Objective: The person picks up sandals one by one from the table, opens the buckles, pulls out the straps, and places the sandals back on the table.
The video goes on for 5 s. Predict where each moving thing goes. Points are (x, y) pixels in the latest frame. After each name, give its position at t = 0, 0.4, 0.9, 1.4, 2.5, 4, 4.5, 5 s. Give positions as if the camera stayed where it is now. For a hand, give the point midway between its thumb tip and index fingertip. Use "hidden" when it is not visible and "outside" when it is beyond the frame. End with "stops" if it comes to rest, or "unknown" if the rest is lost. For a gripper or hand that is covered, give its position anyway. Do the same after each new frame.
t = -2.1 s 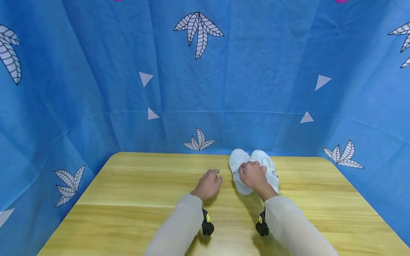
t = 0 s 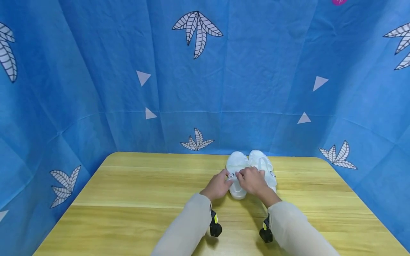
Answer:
white sandal: (237, 175) (237, 176) (235, 180) (232, 187) (230, 210) (232, 215) stops
left hand: (233, 178) (232, 180) (230, 184) (228, 192) (227, 220) (220, 223) stops
right hand: (238, 175) (238, 177) (235, 180) (233, 188) (231, 214) (224, 222) stops

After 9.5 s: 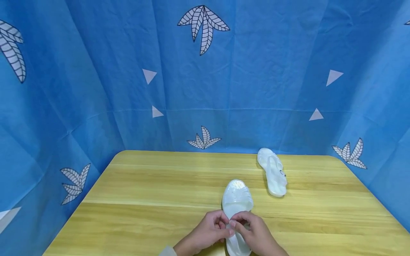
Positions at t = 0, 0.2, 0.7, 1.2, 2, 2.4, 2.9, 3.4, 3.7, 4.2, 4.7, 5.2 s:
right hand: (231, 220) (231, 219) (232, 218) (235, 214) (233, 218) (234, 218) (237, 220) (237, 220) stops

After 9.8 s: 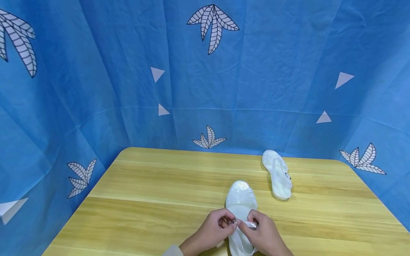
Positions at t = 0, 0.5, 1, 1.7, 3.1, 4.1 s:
white sandal: (241, 217) (241, 217) (242, 217) (237, 210) (230, 198) (223, 187)
left hand: (238, 223) (238, 223) (238, 223) (233, 211) (226, 206) (220, 192)
right hand: (244, 223) (240, 217) (232, 236) (237, 228) (237, 221) (228, 206)

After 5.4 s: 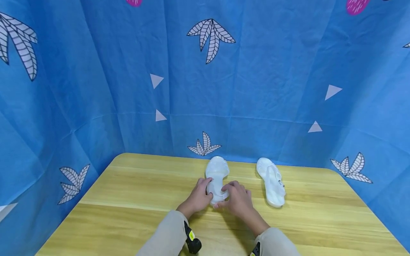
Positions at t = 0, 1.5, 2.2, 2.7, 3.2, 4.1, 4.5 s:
left hand: (213, 184) (211, 177) (217, 173) (237, 176) (249, 184) (264, 186) (266, 187)
right hand: (219, 197) (219, 189) (237, 183) (253, 175) (276, 175) (279, 182) (278, 183)

